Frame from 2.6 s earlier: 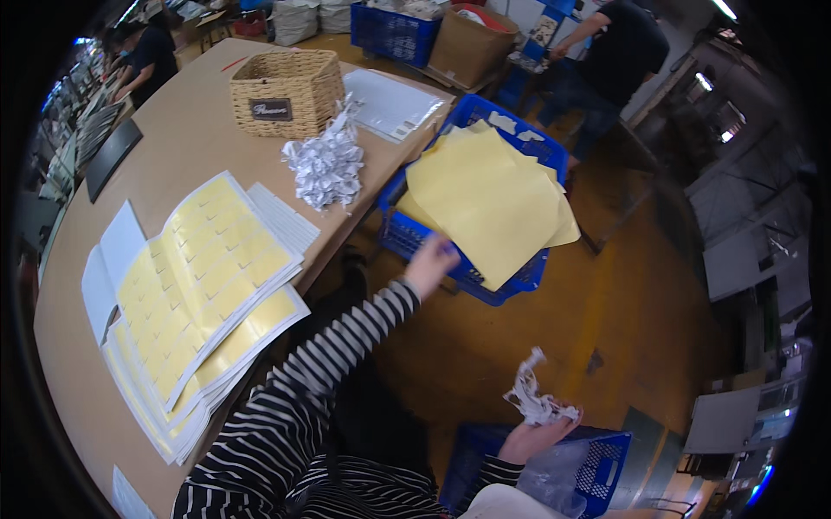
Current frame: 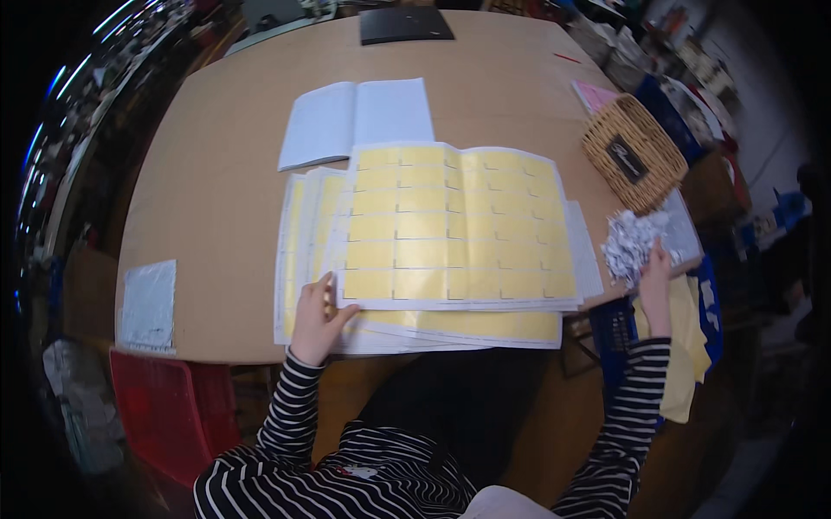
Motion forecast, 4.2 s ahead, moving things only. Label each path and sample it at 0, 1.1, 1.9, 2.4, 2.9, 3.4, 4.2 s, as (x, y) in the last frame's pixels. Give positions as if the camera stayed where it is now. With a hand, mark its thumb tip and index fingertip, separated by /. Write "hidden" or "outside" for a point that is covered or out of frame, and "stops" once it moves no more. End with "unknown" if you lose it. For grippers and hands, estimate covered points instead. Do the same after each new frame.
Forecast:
yellow label sheet: (457, 227) (442, 215) (488, 285) (642, 323) (655, 425) (583, 380) (518, 389)
thin stack of yellow label sheets: hidden hidden (585, 354) (505, 351) (467, 243) (475, 256) (475, 256)
left hand: (349, 309)/(328, 277) (325, 270)/(311, 262) (595, 364)/(602, 351) (458, 334)/(449, 291) (371, 164)/(388, 125) (486, 396)/(503, 380) (504, 386)/(507, 378)
right hand: (650, 256)/(656, 233) (645, 405)/(650, 395) (570, 396)/(621, 372) (652, 419)/(657, 413) (654, 511)/(662, 508) (563, 429)/(573, 417) (512, 406)/(522, 398)

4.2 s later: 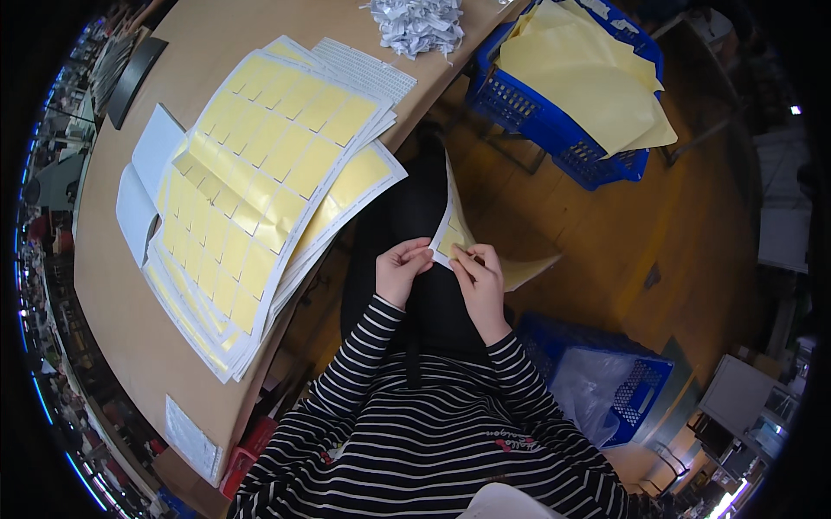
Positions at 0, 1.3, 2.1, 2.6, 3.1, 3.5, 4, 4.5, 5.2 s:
yellow label sheet: (470, 234) (453, 229) (454, 225) (458, 215) (454, 213) (443, 226) (469, 233) (479, 268) (453, 272)
white label border lattice: hidden hidden hidden hidden hidden (489, 247) (570, 251) (431, 242) (583, 243)
left hand: (429, 252)/(429, 240) (420, 266)/(420, 255) (427, 270)/(426, 259) (432, 269)/(431, 255) (432, 274)/(421, 240) (412, 278)/(416, 270) (388, 314)/(398, 309) (428, 354)/(431, 332) (379, 271)/(384, 268)
right hand: (455, 264)/(457, 248) (433, 269)/(437, 264) (440, 268)/(443, 265) (441, 264)/(454, 236) (443, 262)/(443, 249) (511, 237)/(501, 227) (675, 228)/(673, 217) (437, 245)/(425, 215) (642, 232)/(646, 221)

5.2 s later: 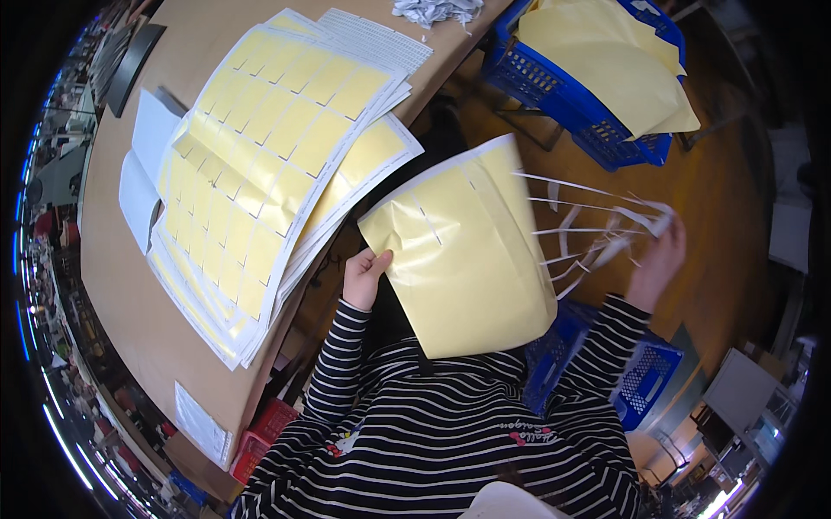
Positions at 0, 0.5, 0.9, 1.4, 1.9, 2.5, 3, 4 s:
yellow label sheet: (470, 253) (562, 263) (538, 276) (516, 286) (474, 253) (499, 235) (469, 249) (461, 250)
white label border lattice: (604, 227) (577, 258) (554, 232) (538, 230) (596, 216) (529, 233) (528, 194) (511, 214)
left hand: (392, 251)/(397, 247) (471, 273)/(465, 231) (466, 282)/(466, 233) (460, 283)/(456, 227) (406, 264)/(406, 237) (421, 229)/(424, 217) (414, 248)/(416, 238) (436, 242)/(420, 220)
right hand: (664, 220)/(668, 209) (508, 261)/(475, 235) (492, 233)/(468, 206) (487, 240)/(456, 226) (647, 225)/(659, 204) (494, 259)/(463, 236) (541, 215)/(545, 181) (500, 241)/(485, 208)

